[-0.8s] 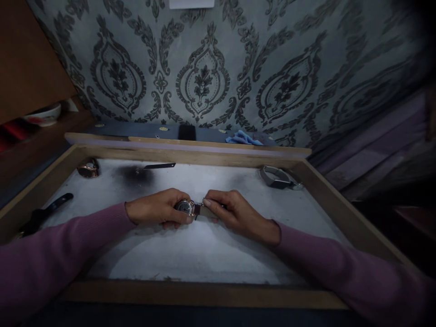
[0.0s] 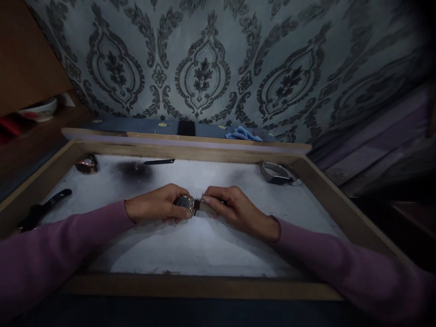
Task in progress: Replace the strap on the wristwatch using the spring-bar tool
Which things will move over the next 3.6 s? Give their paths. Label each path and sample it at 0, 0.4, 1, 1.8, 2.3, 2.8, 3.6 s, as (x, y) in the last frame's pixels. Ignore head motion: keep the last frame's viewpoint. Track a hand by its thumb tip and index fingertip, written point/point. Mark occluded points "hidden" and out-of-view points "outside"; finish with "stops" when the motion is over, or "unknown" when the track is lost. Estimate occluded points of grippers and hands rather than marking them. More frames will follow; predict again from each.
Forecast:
left hand: (195, 217)/(187, 215) (194, 217)/(187, 215) (195, 218)/(186, 217) (195, 220)/(186, 217) (195, 221)/(188, 218) (199, 218)/(187, 219) (196, 218)/(193, 221)

